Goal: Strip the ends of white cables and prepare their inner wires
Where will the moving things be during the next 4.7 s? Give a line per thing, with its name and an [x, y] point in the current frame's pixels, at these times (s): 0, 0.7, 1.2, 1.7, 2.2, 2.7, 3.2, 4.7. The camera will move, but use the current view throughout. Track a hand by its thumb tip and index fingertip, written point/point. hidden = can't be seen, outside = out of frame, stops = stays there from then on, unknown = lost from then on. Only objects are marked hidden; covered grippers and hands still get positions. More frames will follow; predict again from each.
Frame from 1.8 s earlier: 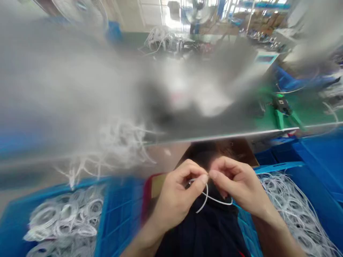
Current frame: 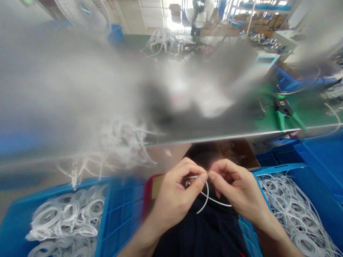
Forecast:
coiled white cable: [207, 196] [208, 195] [208, 196] [208, 195] [208, 196] [209, 192] [209, 191] [227, 176]
left hand: [205, 175]/[207, 181] [205, 173]/[206, 182] [205, 174]/[205, 184] [208, 178]/[209, 184] [206, 173]/[209, 178] [211, 168]/[211, 175] [211, 166]/[213, 173] [238, 150]/[237, 155]
right hand: [208, 174]/[211, 178] [208, 174]/[211, 177] [209, 177]/[213, 184] [211, 179]/[211, 172] [213, 172]/[214, 178] [215, 168]/[216, 174] [216, 165]/[216, 172] [243, 146]/[243, 155]

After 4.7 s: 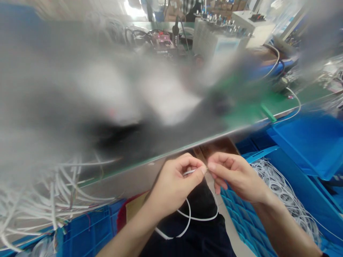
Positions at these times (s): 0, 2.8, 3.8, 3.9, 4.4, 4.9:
coiled white cable: [190, 216] [211, 209] [209, 209] [209, 208] [210, 209] [206, 211]
green-handled crimping tool: [265, 106] hidden [253, 152] [252, 152] [252, 151] [264, 141]
left hand: [205, 169]/[205, 174] [238, 157]/[240, 162] [235, 159]/[237, 162] [235, 160]/[237, 162] [236, 159]/[238, 162] [235, 154]/[232, 159]

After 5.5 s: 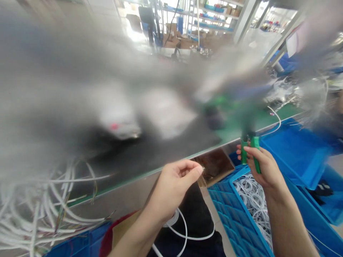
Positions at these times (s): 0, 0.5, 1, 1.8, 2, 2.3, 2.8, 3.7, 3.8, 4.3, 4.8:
coiled white cable: [181, 218] [179, 222] [164, 218] [151, 225] [157, 229] [158, 237] [153, 244] outside [139, 243] [138, 237] outside
green-handled crimping tool: [250, 143] [243, 127] [231, 127] [231, 127] [231, 127] [231, 127] [231, 127] [231, 127] [231, 127] [231, 127] hidden
small clear plug connector: hidden hidden hidden [178, 159] [168, 187] [166, 195] [164, 200] [159, 222] [159, 221] [137, 200] [85, 194]
left hand: [204, 167]/[203, 175] [195, 172]/[194, 180] [161, 182]/[162, 193] [154, 191]/[157, 201] [161, 195]/[163, 203] [162, 199]/[166, 207] [158, 205]/[162, 211] [158, 229]/[157, 228] [160, 227]/[153, 226] [133, 206]/[134, 206] [79, 214]/[78, 197]
right hand: [243, 147]/[239, 146] [238, 137]/[246, 134] [228, 123]/[233, 119] [176, 153]/[177, 156] [169, 187]/[170, 190] [168, 195]/[170, 194] [165, 206]/[164, 204] [161, 223]/[156, 223] [159, 224]/[156, 222] [143, 213]/[144, 195] [86, 225]/[85, 241]

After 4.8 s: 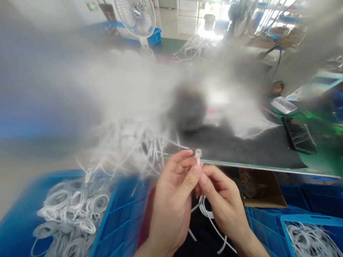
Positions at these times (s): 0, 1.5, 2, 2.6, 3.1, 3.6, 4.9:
coiled white cable: [203, 203] [190, 184] [196, 188] [195, 188] [195, 188] [195, 190] [224, 217]
small clear plug connector: [198, 153] [188, 152] [191, 133] [190, 132] hidden hidden [227, 169]
left hand: [197, 165]/[189, 153] [186, 146]/[188, 145] [191, 176]/[195, 176] [192, 174]/[196, 175] [192, 171]/[196, 170] [191, 171]/[194, 170] [212, 219]/[217, 217]
right hand: [200, 176]/[195, 186] [192, 162]/[188, 173] [193, 140]/[189, 146] [192, 137]/[189, 144] [191, 132]/[188, 140] [191, 132]/[188, 140] [229, 183]/[231, 192]

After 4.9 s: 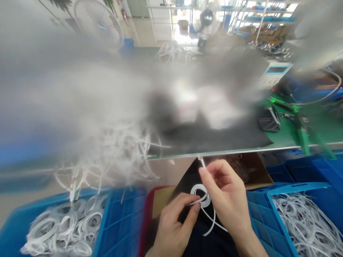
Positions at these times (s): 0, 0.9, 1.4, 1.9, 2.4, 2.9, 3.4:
coiled white cable: [204, 199] [209, 199] [208, 199] [209, 205] [209, 210] [205, 211] [203, 208]
small clear plug connector: [200, 157] [208, 160] [210, 163] [212, 171] [208, 176] [210, 183] [208, 180]
left hand: [197, 205]/[201, 203] [202, 205]/[208, 205] [203, 205]/[207, 206] [201, 188]/[200, 172] [206, 180]/[207, 175] [208, 187]/[209, 179] [207, 184]/[207, 177]
right hand: [201, 169]/[206, 176] [210, 172]/[212, 180] [210, 176]/[213, 184] [212, 185]/[205, 193] [212, 190]/[207, 208] [208, 188]/[203, 193] [207, 189]/[203, 198]

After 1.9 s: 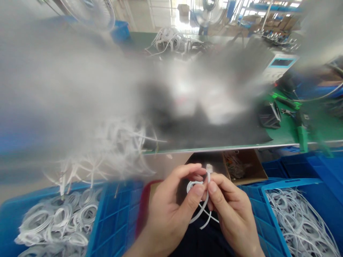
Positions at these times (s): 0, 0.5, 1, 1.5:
coiled white cable: [205, 203] [205, 209] [200, 210] [199, 206]
small clear plug connector: [209, 168] [205, 173] [207, 181] [205, 178]
left hand: [197, 185]/[197, 169] [203, 178]/[204, 173] [204, 185]/[206, 177] [204, 181]/[204, 175]
right hand: [209, 183]/[201, 191] [209, 188]/[202, 206] [204, 185]/[199, 190] [203, 186]/[199, 195]

